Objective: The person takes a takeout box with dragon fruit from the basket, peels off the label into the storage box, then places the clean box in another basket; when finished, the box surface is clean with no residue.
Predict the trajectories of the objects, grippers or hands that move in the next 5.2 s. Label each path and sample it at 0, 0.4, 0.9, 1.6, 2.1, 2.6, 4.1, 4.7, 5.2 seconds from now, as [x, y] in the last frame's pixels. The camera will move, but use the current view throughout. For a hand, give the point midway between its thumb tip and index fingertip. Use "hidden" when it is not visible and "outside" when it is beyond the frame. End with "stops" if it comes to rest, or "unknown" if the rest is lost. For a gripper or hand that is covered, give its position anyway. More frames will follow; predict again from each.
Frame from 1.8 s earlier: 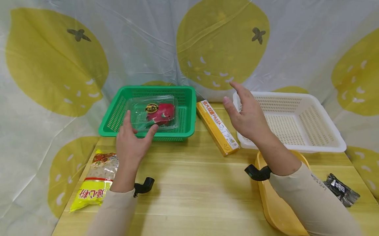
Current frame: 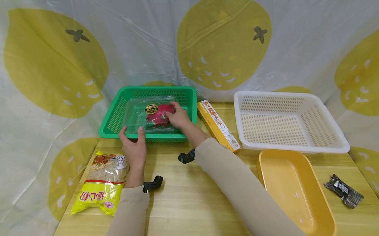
clear plastic takeout box with dragon fruit: [152, 114] [150, 115] [153, 106] [161, 107] [183, 130] [203, 160] [210, 179] stops
round black and gold sticker label: [151, 109] [149, 109] [152, 99] [169, 99] [189, 124] [209, 154] [213, 175] stops
left hand: [128, 127] [129, 126] [127, 126] [128, 126] [128, 127] [129, 126] [127, 125] [153, 134] [181, 156]
right hand: [164, 107] [160, 108] [166, 99] [189, 104] [215, 127] [234, 158] [240, 178] [244, 168] [221, 155]

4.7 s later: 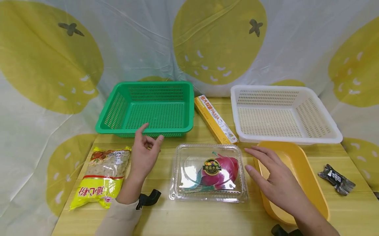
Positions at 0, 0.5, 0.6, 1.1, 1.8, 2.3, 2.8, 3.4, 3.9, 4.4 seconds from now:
left hand: [151, 129] [179, 150] [181, 150] [185, 156] stops
right hand: [241, 160] [219, 148] [214, 149] [204, 162] stops

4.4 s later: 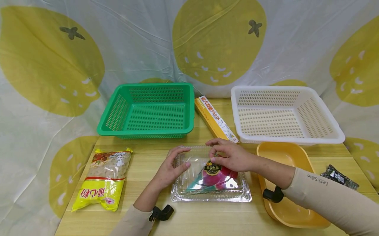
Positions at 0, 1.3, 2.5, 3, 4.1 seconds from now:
round black and gold sticker label: [213, 168] hidden hidden [213, 167] [215, 151]

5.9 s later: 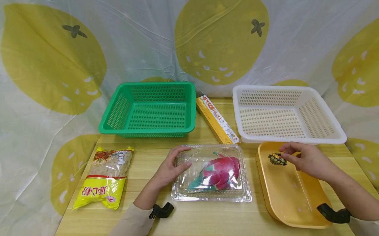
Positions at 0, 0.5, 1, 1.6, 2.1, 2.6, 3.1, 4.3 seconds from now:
clear plastic takeout box with dragon fruit: [211, 173] [211, 173] [212, 173] [212, 173] [208, 171] [206, 158] [242, 118] [267, 113]
round black and gold sticker label: [277, 159] [269, 166] stops
right hand: [277, 155] [279, 154] [299, 136] [296, 140] stops

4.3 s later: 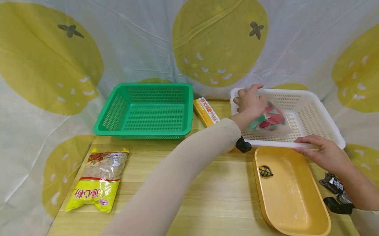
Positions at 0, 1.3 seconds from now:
left hand: [259, 90] [253, 100]

